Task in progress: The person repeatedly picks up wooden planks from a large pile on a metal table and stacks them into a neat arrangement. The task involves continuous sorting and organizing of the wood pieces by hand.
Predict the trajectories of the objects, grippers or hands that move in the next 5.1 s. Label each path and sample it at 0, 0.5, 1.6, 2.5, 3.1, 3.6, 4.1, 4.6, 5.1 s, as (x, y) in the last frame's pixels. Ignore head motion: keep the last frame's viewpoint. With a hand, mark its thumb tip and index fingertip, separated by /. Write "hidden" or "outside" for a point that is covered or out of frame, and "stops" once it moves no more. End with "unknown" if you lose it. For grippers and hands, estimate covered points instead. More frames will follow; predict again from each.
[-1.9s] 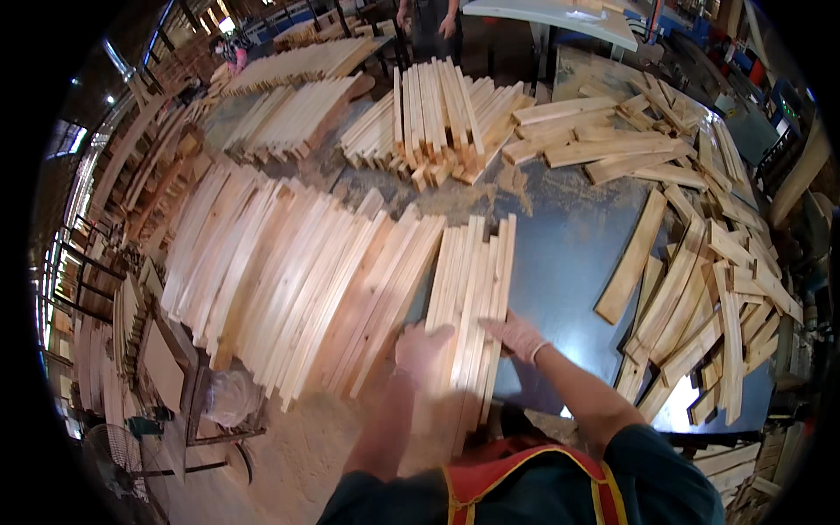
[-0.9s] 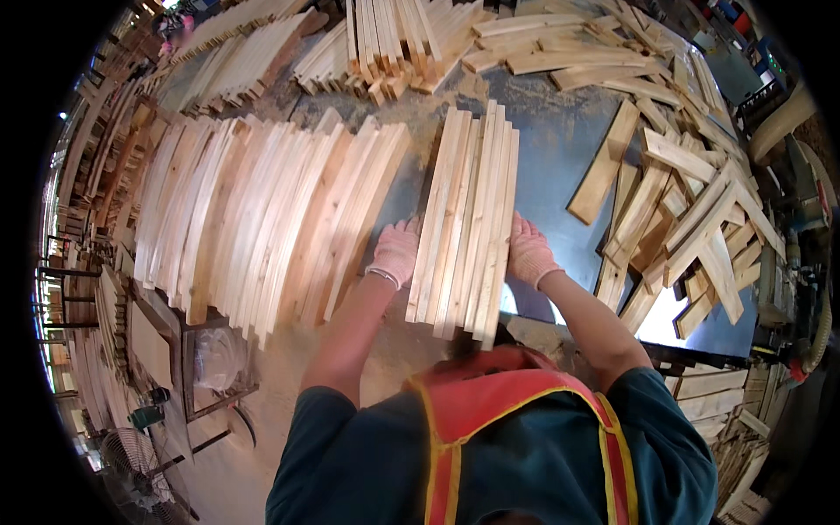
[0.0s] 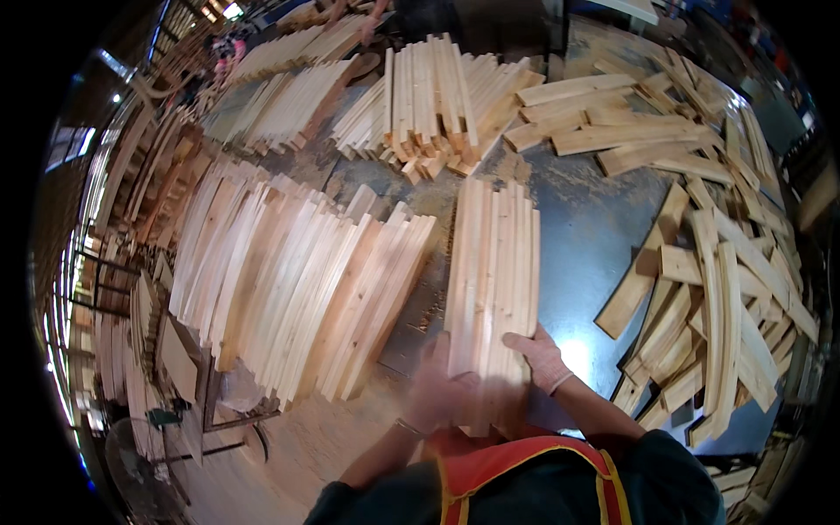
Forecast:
bundle of wooden slats: (492, 302) (376, 169) (367, 111) stops
curved wooden plank: hidden hidden hidden (590, 257) (507, 304) (409, 324) hidden hidden hidden
pale curved plank: hidden hidden hidden (656, 229) (680, 270) (430, 311) (414, 311) stops
pinkish wooden plank: hidden hidden hidden hidden hidden hidden (701, 288) (654, 276) (575, 312)
pair of knotty planks: hidden hidden hidden hidden hidden hidden (690, 374) (694, 351) (645, 330)
left hand: (470, 376)/(443, 333) (366, 226)/(353, 197) (345, 137)/(343, 127) (438, 223)/(438, 184) (480, 349)/(470, 340) (409, 392)/(399, 369) (443, 377)/(442, 338) (619, 334)/(611, 276) (526, 349)/(538, 321)
right hand: (505, 337)/(512, 316) (403, 212)/(437, 164) (447, 131)/(482, 117) (653, 308)/(681, 275) (645, 367)/(658, 332) (421, 363)/(444, 343) (528, 358)/(541, 330) (678, 360)/(679, 359) (640, 336)/(660, 322)

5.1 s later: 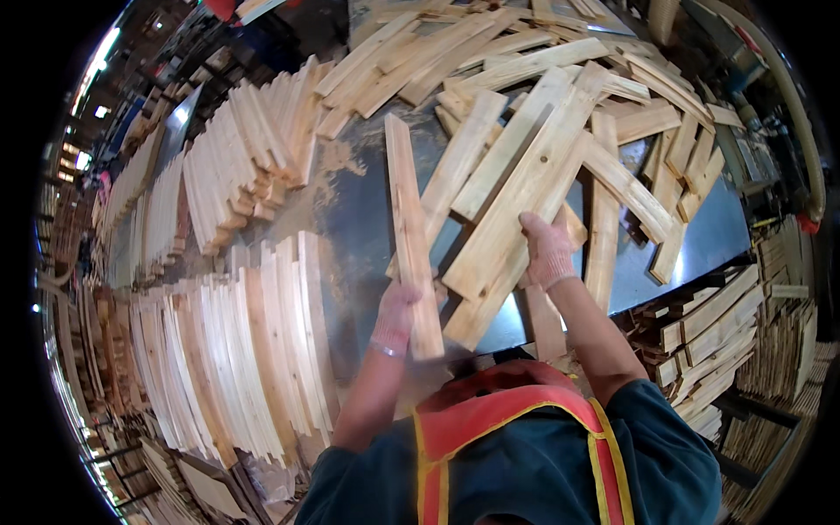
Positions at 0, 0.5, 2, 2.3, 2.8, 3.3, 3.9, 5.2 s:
pinkish wooden plank: (412, 236) (309, 303) hidden hidden hidden hidden hidden hidden
pair of knotty planks: (518, 210) (353, 310) (331, 295) (331, 295) hidden hidden hidden hidden
tan wooden plank: hidden hidden (541, 249) (548, 235) (698, 303) (706, 331) hidden hidden
pale flat plank: (449, 177) (449, 177) (449, 177) (449, 177) (484, 138) (475, 136) (345, 311) hidden
pair of curved planks: hidden hidden hidden hidden hidden hidden (478, 190) (497, 191)
long curved plank: hidden hidden hidden hidden hidden hidden (546, 189) (519, 168)
left hand: (419, 293)/(421, 263) (343, 370)/(317, 349) (358, 371)/(326, 346) (394, 336)/(370, 299) (494, 208)/(460, 177) (484, 205)/(458, 186) (362, 381)/(336, 363) (471, 216)/(455, 205)
right hand: (521, 218)/(541, 195) (357, 333)/(365, 307) (592, 196)/(595, 167) (531, 271)/(565, 247) (671, 330)/(699, 320) (707, 342)/(723, 336) (506, 280)/(519, 246) (545, 225)/(564, 203)

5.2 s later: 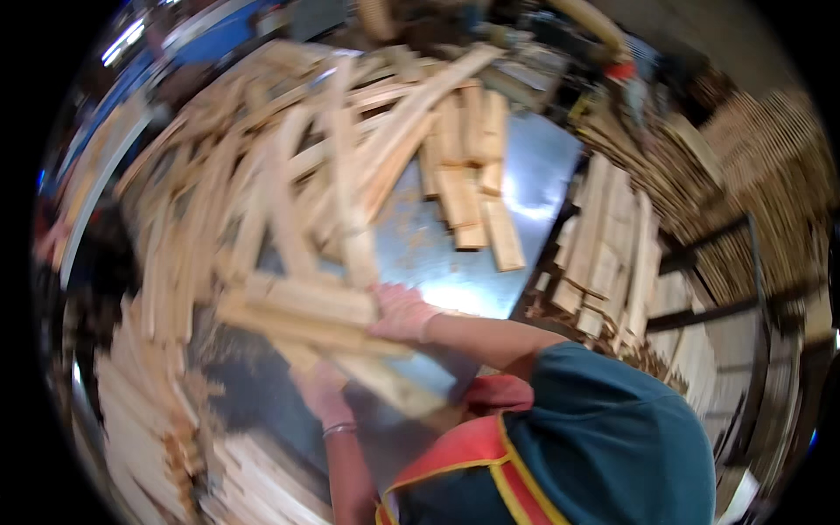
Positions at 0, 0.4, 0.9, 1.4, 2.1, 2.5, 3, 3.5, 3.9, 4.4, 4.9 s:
pair of curved planks: (315, 335) (325, 396) (300, 499) (288, 500) hidden hidden hidden hidden hidden hidden hidden
long curved plank: (315, 302) (303, 351) (314, 429) (303, 476) (303, 476) hidden hidden hidden hidden hidden hidden
flat wooden plank: hidden hidden (239, 307) (239, 307) (247, 327) (307, 494) hidden hidden hidden hidden hidden
knotty wooden plank: hidden (311, 257) (311, 257) (311, 257) (296, 323) (323, 461) (343, 461) (343, 461) hidden hidden hidden
pair of long planks: hidden hidden (371, 419) (371, 419) (371, 419) (371, 419) (382, 404) (373, 382) (317, 452) (309, 446) (309, 451)
pale arched plank: hidden hidden hidden hidden hidden (247, 227) (247, 227) (247, 227) (247, 227) (255, 219) (280, 274)
tan arched plank: hidden hidden (314, 296) (314, 296) (314, 296) (314, 296) (314, 296) (314, 296) (314, 296) (314, 296) (288, 305)
left hand: (318, 363)/(302, 361) (313, 385)/(296, 374) (354, 508)/(327, 511) (352, 504)/(319, 509) (298, 384)/(276, 379) (417, 508)/(372, 515) outside outside (379, 482)/(339, 491) (358, 485)/(332, 486) (359, 487)/(329, 489)
right hand: (373, 328)/(376, 290) (366, 390)/(358, 343) (356, 466)/(349, 436) (331, 426)/(324, 401) (287, 329)/(287, 326) (347, 480)/(336, 462) (360, 405)/(326, 378) (355, 399)/(333, 363) (344, 466)/(336, 445) (243, 243)/(248, 246) (351, 303)/(327, 264)

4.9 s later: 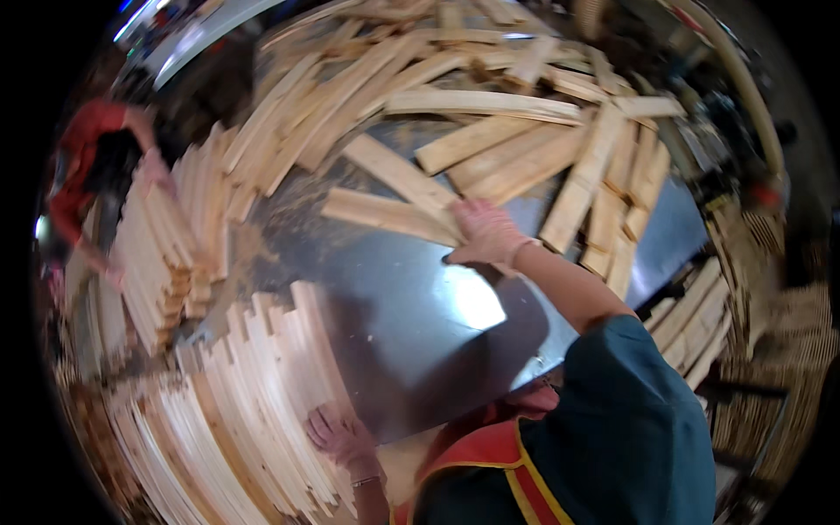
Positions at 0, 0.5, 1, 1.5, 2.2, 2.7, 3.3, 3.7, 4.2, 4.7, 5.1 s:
pale arched plank: (409, 186) (364, 352) (347, 359) hidden hidden hidden hidden hidden hidden hidden hidden
tan arched plank: (400, 219) (351, 356) (332, 361) hidden hidden hidden hidden hidden hidden hidden hidden
yellowish plank with dark knot: (648, 190) (648, 190) (651, 192) (657, 169) (564, 289) (371, 368) hidden hidden hidden hidden hidden
wide tan plank: hidden hidden hidden hidden (522, 277) (522, 277) (445, 359) (441, 355) (457, 353) (387, 384) hidden
yellowish curved plank: hidden hidden hidden hidden (640, 143) (640, 143) (481, 214) (494, 294) (415, 435) (367, 475) hidden
light wooden plank: hidden hidden hidden hidden hidden hidden hidden hidden (518, 241) (483, 265) (482, 328)
light curved plank: hidden hidden hidden hidden hidden hidden hidden (595, 162) (595, 162) (595, 162) (548, 228)
left hand: (349, 419)/(321, 406) (360, 402)/(324, 385) (415, 386)/(386, 355) (478, 353)/(466, 316) (438, 417)/(415, 389) (403, 427)/(371, 412) (484, 413)/(443, 388) (479, 408)/(447, 388) (481, 440)/(470, 419) (425, 437)/(396, 425) (475, 408)/(438, 383)
right hand: (460, 252)/(458, 203) (384, 430)/(384, 402) (636, 199)/(640, 204) (647, 184)/(641, 184) (557, 362)/(558, 344) (428, 453)/(414, 436) (506, 181)/(504, 189) (481, 221)/(473, 210) (424, 373)/(428, 316) (429, 344)/(406, 311) (481, 295)/(465, 267)

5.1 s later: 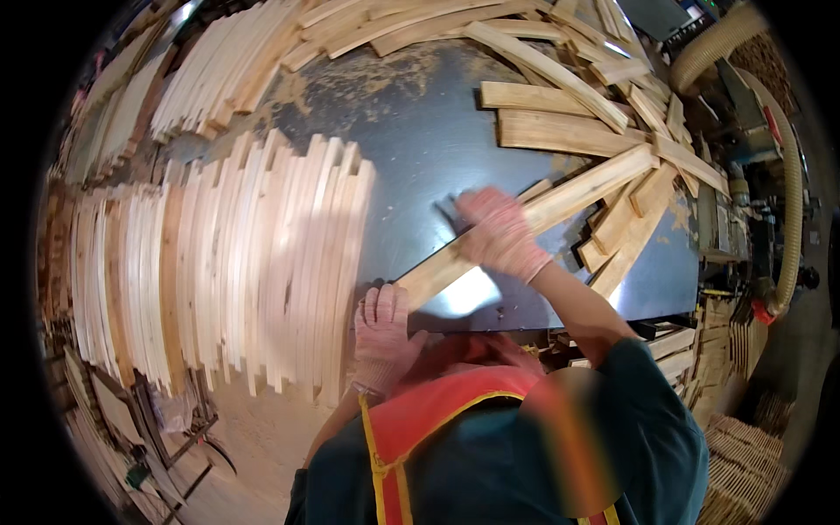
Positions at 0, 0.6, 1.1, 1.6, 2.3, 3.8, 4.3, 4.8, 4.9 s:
light wooden plank: (466, 256) (395, 248) (369, 276) hidden hidden hidden hidden hidden hidden
light curved plank: (571, 197) (510, 247) (384, 268) hidden hidden hidden hidden hidden hidden
thin wooden slat: hidden hidden hidden (277, 269) (136, 253) hidden hidden hidden hidden
wide bundle of wooden slats: hidden hidden (337, 275) (341, 267) (321, 272) (387, 226) (360, 227) (330, 257) (325, 264)
left hand: (419, 332)/(398, 287) (394, 312)/(392, 298) (305, 378)/(311, 375) (254, 361)/(276, 346) (157, 336)/(150, 326) (365, 212)/(321, 204) (290, 236)/(260, 187) (240, 325)/(217, 307) (208, 344)/(192, 347)
right hand: (481, 224)/(480, 191) (508, 214)/(534, 190) (377, 272)/(401, 239) (374, 277)/(384, 247) (367, 275)/(389, 230) (434, 184)/(442, 184) (462, 195)/(475, 165) (392, 288)/(406, 258) (369, 291)/(387, 264)

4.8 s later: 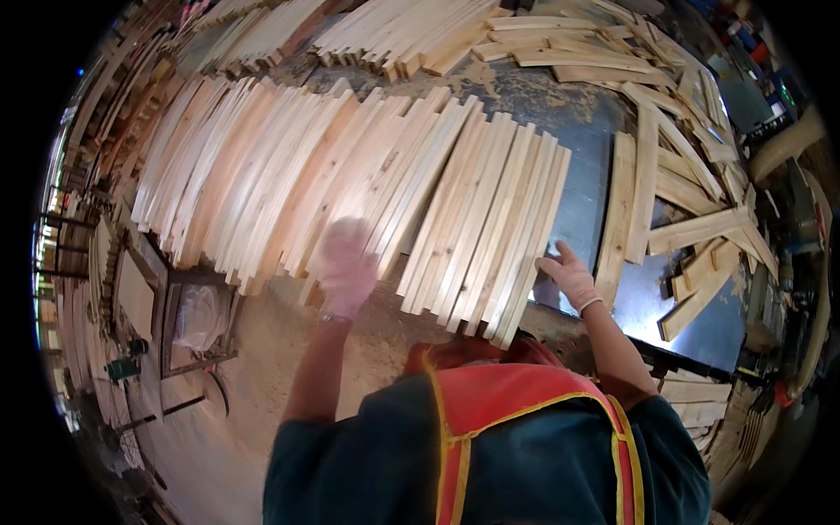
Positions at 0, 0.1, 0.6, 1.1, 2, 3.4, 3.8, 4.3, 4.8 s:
wide bundle of wooden slats: (486, 223) (486, 226) (488, 216) (495, 212) (398, 32) (401, 23) stops
small bunch of slats: (413, 184) (413, 184) (384, 190) (405, 191) (345, 27) (352, 37) stops
brownish curved plank: hidden hidden hidden hidden hidden (557, 203) (449, 195) (344, 170) (349, 172)
smooth tan plank: hidden hidden hidden hidden hidden (562, 174) (526, 177) (522, 186) (541, 173)
left hand: (365, 256)/(349, 229) (313, 266)/(287, 264) (372, 322)/(371, 312) (408, 258)/(392, 234) (352, 42)/(346, 45) (515, 202)/(490, 186) (438, 233)/(417, 204) (350, 208)/(349, 180) (494, 243)/(498, 199)
right hand: (534, 265)/(543, 247) (522, 259)/(529, 246) (555, 219)/(558, 212) (568, 210)/(572, 219) outside (545, 203)/(574, 188) (443, 188)/(456, 192) (532, 170)/(546, 168) (646, 151)/(637, 151)

